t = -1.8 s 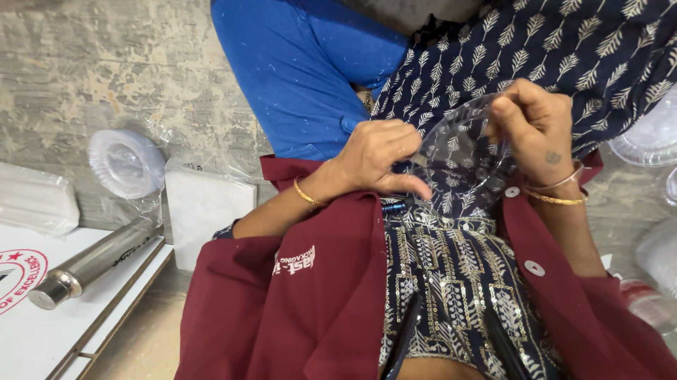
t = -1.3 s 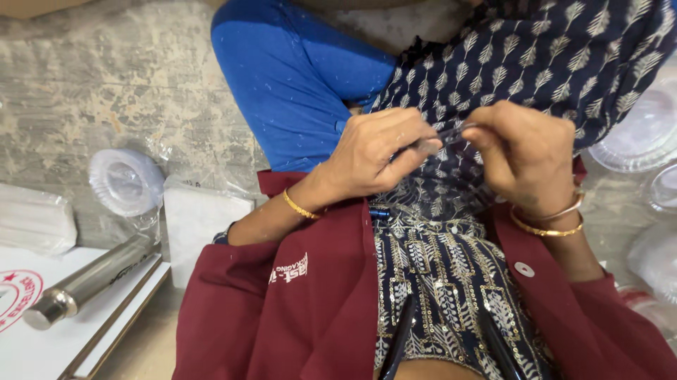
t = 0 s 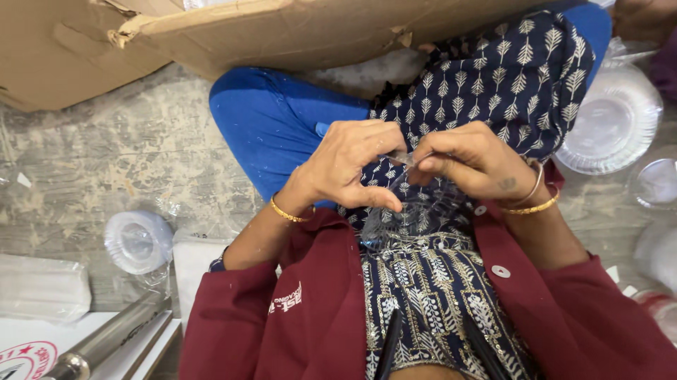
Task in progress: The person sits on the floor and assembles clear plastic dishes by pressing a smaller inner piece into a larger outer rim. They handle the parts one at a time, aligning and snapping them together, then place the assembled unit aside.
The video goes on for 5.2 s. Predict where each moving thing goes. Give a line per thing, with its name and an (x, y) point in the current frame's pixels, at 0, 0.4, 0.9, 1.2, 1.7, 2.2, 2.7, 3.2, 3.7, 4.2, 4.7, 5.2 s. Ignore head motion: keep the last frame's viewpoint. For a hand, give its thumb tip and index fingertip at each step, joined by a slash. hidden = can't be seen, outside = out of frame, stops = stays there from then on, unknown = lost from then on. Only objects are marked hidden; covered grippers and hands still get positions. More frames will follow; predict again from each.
clear fluted plastic plate: (421, 195) (416, 201) (415, 200) (412, 198) (409, 203) (404, 211) (412, 197) (407, 143) (399, 164) (424, 127) (473, 131) (462, 199)
small blue-handled knife: (365, 146) (356, 142) (347, 156) (351, 142) (351, 149) (337, 161) (364, 159) (351, 157) (338, 155) (324, 153) (351, 184) (385, 156)
left hand: (401, 212)/(394, 155) (404, 205)/(380, 159) (393, 197)/(368, 177) (395, 204)/(370, 158) (395, 198)/(375, 162) (378, 194)/(361, 179) (388, 164)/(376, 157) (359, 130)/(354, 130) (357, 124)/(358, 116) (349, 132)/(347, 134) (381, 169)/(373, 169) (390, 164)/(417, 143)
right hand: (423, 163)/(419, 167) (409, 159)/(409, 167) (409, 157)/(403, 166) (409, 151)/(403, 162) (408, 153)/(403, 162) (399, 164)/(392, 172) (415, 145)/(410, 155) (446, 109)/(432, 108) (415, 120)/(398, 114) (507, 109)/(491, 89) (580, 119)/(562, 96) (525, 154)/(503, 150)

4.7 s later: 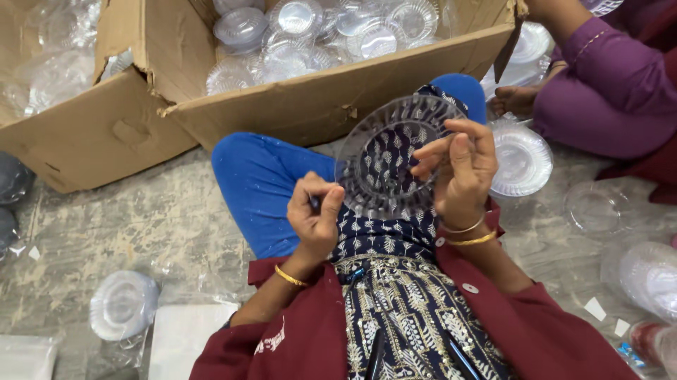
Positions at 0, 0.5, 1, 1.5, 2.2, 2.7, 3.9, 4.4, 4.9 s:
clear fluted plastic plate: (400, 156) (411, 218) (408, 232) (407, 246) (406, 245) (411, 237) (405, 254) (408, 240) (408, 246)
small blue-handled knife: (316, 202) (338, 173) (344, 204) (333, 216) (341, 216) (349, 217) (342, 245) (337, 211) (345, 230)
left hand: (338, 187)/(332, 189) (340, 174)/(361, 164) (375, 247)/(359, 196) (373, 244)/(352, 217) (374, 247)/(351, 216) (379, 261)/(361, 221) (372, 275)/(351, 250) (369, 258)/(346, 214) (377, 268)/(348, 235)
right hand: (462, 136)/(448, 126) (443, 172)/(431, 175) (426, 186)/(417, 192) (417, 198)/(411, 206) (412, 199)/(407, 207) (419, 195)/(414, 202) (410, 208)/(407, 215) (413, 195)/(408, 202) (412, 201)/(408, 208)

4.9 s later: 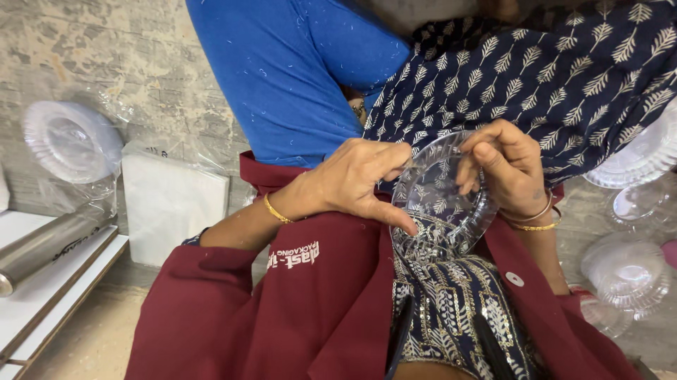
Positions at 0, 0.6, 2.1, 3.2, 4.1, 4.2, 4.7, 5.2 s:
clear fluted plastic plate: (446, 195) (449, 190) (446, 193) (440, 198) (430, 204) (446, 194) (446, 195) (438, 203)
small blue-handled knife: (386, 167) (384, 168) (398, 135) (395, 144) (378, 170) (377, 187) (391, 143) (384, 163)
left hand: (411, 234)/(387, 174) (413, 230)/(393, 178) (423, 211)/(410, 148) (418, 213)/(401, 155) (412, 209)/(378, 182) (410, 227)/(379, 197) (416, 227)/(407, 157) (405, 223)/(383, 178)
right hand: (482, 145)/(469, 147) (491, 140)/(477, 140) (482, 143)/(472, 144) (470, 147)/(458, 151) (456, 150)/(447, 155) (477, 147)/(465, 150) (480, 145)/(470, 148) (468, 150)/(456, 154)

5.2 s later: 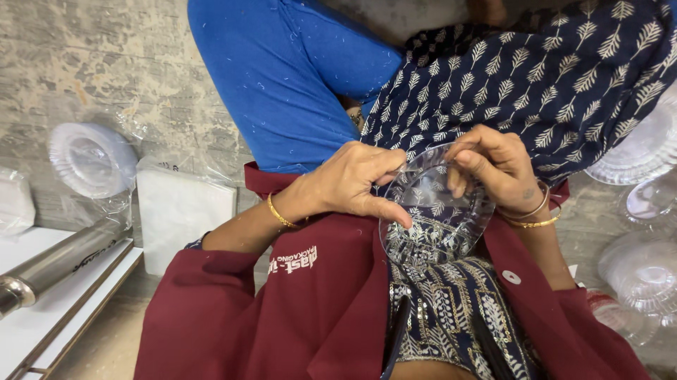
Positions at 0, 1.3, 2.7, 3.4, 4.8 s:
small blue-handled knife: (381, 167) (378, 163) (390, 146) (378, 161) (380, 158)
left hand: (403, 225)/(381, 182) (404, 227)/(372, 176) (405, 221)/(402, 158) (401, 221)/(372, 175) (400, 226)/(378, 167)
right hand: (463, 152)/(453, 157) (447, 154)/(437, 157) (452, 152)/(444, 157) (436, 154)/(427, 159) (451, 157)/(442, 161)

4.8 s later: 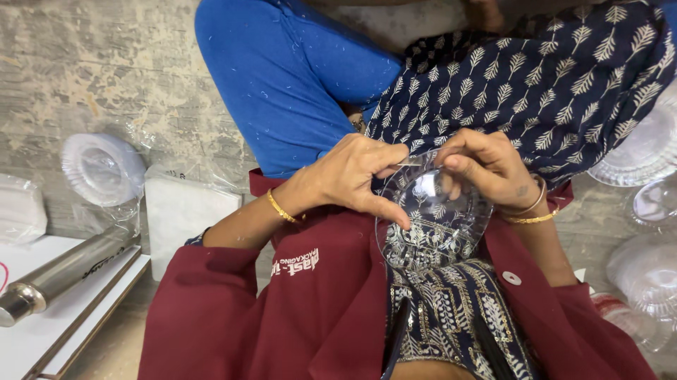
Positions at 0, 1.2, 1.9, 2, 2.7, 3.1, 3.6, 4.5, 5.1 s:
clear fluted plastic plate: (434, 209) (438, 202) (427, 211) (426, 212) (432, 206) (429, 206) (419, 214) (433, 203) (438, 202)
small blue-handled knife: (381, 161) (376, 152) (385, 141) (382, 146) (389, 137) (396, 136) (381, 152) (396, 122) (375, 148)
left hand: (402, 229)/(380, 171) (391, 217)/(381, 160) (400, 218)/(396, 157) (398, 221)/(389, 161) (402, 207)/(399, 143) (410, 206)/(407, 151) (404, 203)/(370, 167) (425, 191)/(411, 138) (404, 201)/(381, 157)
right hand: (451, 159)/(443, 164) (456, 150)/(448, 155) (437, 156)/(432, 162) (435, 158)/(429, 164) (446, 154)/(440, 160) (438, 158)/(437, 165) (423, 164)/(418, 167) (446, 155)/(436, 157) (457, 153)/(447, 159)

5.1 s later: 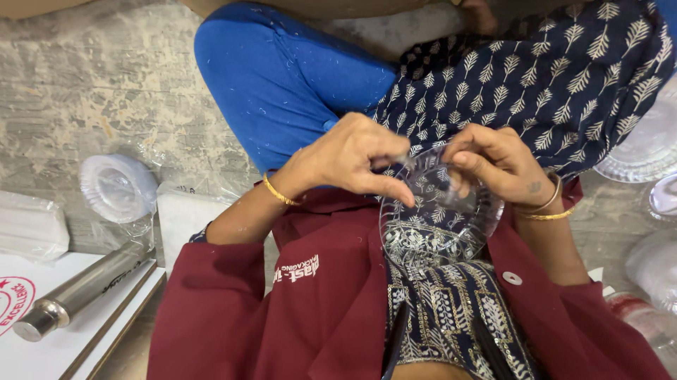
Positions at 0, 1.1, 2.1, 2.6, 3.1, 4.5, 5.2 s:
clear fluted plastic plate: (441, 204) (431, 210) (435, 210) (445, 203) (440, 168) (668, 84) outside
small blue-handled knife: (376, 153) (390, 126) (383, 133) (367, 158) (375, 145) (386, 173) (387, 173)
left hand: (407, 204)/(382, 162) (424, 197)/(403, 147) (417, 203)/(394, 154) (402, 217)/(378, 178) (410, 165)/(418, 110) (419, 175)/(435, 138) (418, 174)/(432, 154)
right hand: (458, 154)/(449, 161) (439, 160)/(438, 163) (446, 159)/(442, 165) (461, 154)/(453, 158) (482, 126)/(474, 103) outside outside

